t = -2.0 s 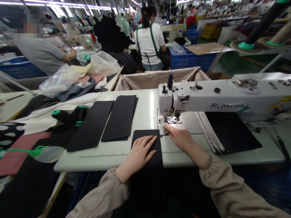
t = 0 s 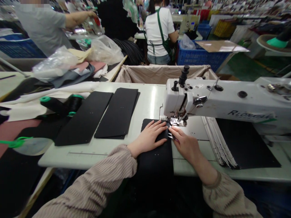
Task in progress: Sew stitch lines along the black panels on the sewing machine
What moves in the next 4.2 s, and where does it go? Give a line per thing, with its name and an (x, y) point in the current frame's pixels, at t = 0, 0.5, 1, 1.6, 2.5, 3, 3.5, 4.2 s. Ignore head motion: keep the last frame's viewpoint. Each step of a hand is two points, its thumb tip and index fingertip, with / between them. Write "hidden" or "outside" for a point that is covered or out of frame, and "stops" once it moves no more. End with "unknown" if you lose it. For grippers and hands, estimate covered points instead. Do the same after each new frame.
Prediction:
black panel with beige back: (156, 155) (155, 147) (155, 135) (156, 122) (155, 107) (154, 102) stops
left hand: (166, 140)/(169, 128) (164, 138)/(169, 134) (164, 137)/(169, 133) (162, 136)/(168, 133) (162, 135)/(168, 130) (163, 130)/(167, 122) (163, 130)/(167, 121) (164, 128)/(165, 117)

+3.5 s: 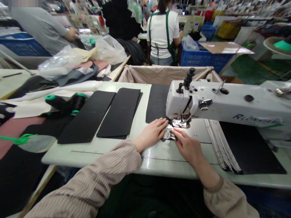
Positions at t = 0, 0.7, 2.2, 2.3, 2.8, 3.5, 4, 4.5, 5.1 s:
black panel with beige back: (157, 103) (158, 104) (159, 160) (159, 160) (160, 161) (156, 195) (152, 190) outside (88, 116)
thread snips: (173, 137) (175, 136) (204, 182) (204, 181) (217, 182) (229, 168) (220, 161) (201, 158) (202, 141)
left hand: (166, 131)/(170, 123) (167, 129)/(168, 118) (195, 178)/(193, 178) (195, 179)/(194, 178) (173, 210)/(169, 199) (105, 169)/(108, 160) (99, 170)/(107, 156) outside (83, 128)/(76, 120)
right hand: (178, 140)/(172, 130) (178, 139)/(173, 130) (206, 189)/(206, 189) (204, 186)/(204, 187) (209, 182)/(211, 181) (214, 169)/(210, 161) (204, 163)/(203, 156) (191, 161)/(186, 154) (193, 139)/(188, 138)

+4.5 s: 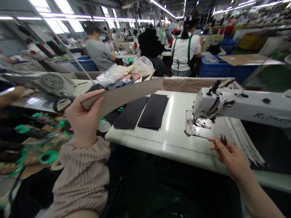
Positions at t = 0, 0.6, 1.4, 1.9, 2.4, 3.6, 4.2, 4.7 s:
black panel with beige back: (125, 94) (133, 110) (132, 110) (130, 110) hidden (177, 151) (179, 153) (182, 157)
thread snips: (224, 141) (224, 132) (223, 123) (223, 126) (207, 141) (238, 158) (237, 156) (225, 157)
left hand: (104, 99)/(101, 91) (130, 118)/(125, 112) (132, 117)/(120, 112) (130, 111)/(120, 110) unknown
right hand: (216, 142)/(210, 140) (216, 130)/(212, 130) (215, 119)/(211, 123) (219, 122)/(210, 125) (200, 142)/(195, 135) (221, 155)/(219, 151) (224, 156)/(219, 153) (211, 153)/(207, 146)

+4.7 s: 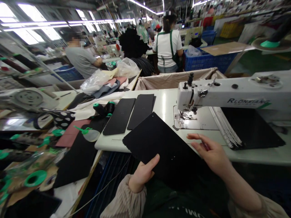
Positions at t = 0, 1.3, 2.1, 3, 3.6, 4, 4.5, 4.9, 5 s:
black panel with beige back: (168, 153) (121, 115) stops
black panel with beige back: (252, 128) (250, 126) (173, 158) (168, 147) (174, 141) (173, 142) (174, 141) (173, 140) (172, 138)
thread snips: (206, 145) (243, 144) (198, 130) (194, 126) (185, 126) stops
left hand: (157, 156)/(158, 148) (119, 113)/(113, 108) (180, 147)/(185, 138) (173, 135)/(176, 126) (180, 128)/(182, 119) unknown
right hand: (193, 144)/(190, 138) (244, 146)/(238, 134) (190, 129)/(187, 132) (190, 122)/(185, 122) (188, 128)/(183, 121) stops

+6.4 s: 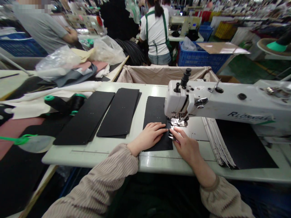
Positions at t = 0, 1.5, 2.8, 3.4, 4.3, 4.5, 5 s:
black panel with beige back: (156, 121) (156, 103) (148, 128) (154, 160) (160, 161) (161, 161) (155, 161)
thread snips: (172, 137) (173, 137) (176, 137) (220, 177) (203, 173) (217, 177) (204, 175)
left hand: (162, 135)/(169, 131) (164, 131)/(168, 122) (164, 135)/(158, 124) (163, 181)/(168, 167) (199, 179)/(197, 180) (182, 215)/(166, 204) (118, 181)/(124, 173)
right hand: (176, 139)/(171, 130) (176, 138)/(171, 130) (177, 139)/(173, 131) (214, 173)/(208, 167) (207, 176)/(207, 180) (212, 177)/(214, 175) (198, 175)/(192, 167)

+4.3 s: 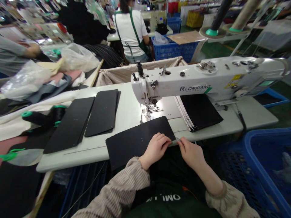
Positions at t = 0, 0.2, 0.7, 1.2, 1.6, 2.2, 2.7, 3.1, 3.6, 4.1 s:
black panel with beige back: (140, 140) (141, 139) (138, 142) (134, 157) (119, 152) (69, 123) stops
black panel with beige back: (201, 111) (201, 111) (201, 111) (201, 111) (201, 111) (201, 111) (194, 113) (144, 159) (137, 140) (141, 139)
thread snips: (177, 141) (187, 141) (174, 141) (172, 129) (163, 128) (180, 134) (200, 140) (173, 128) (153, 120) (151, 121)
left hand: (171, 144)/(171, 146) (159, 169)/(149, 167) (107, 162)/(112, 157) (86, 156)/(93, 145) (56, 156)/(70, 146) (69, 138)/(77, 131) (107, 132)/(112, 123) (153, 146)/(157, 134) (143, 133)/(143, 119) (146, 129)/(146, 116)
right hand: (180, 142)/(181, 145) (182, 142)/(185, 140) (170, 142)/(166, 139) (163, 133)/(165, 131) (157, 133)/(158, 129) unknown

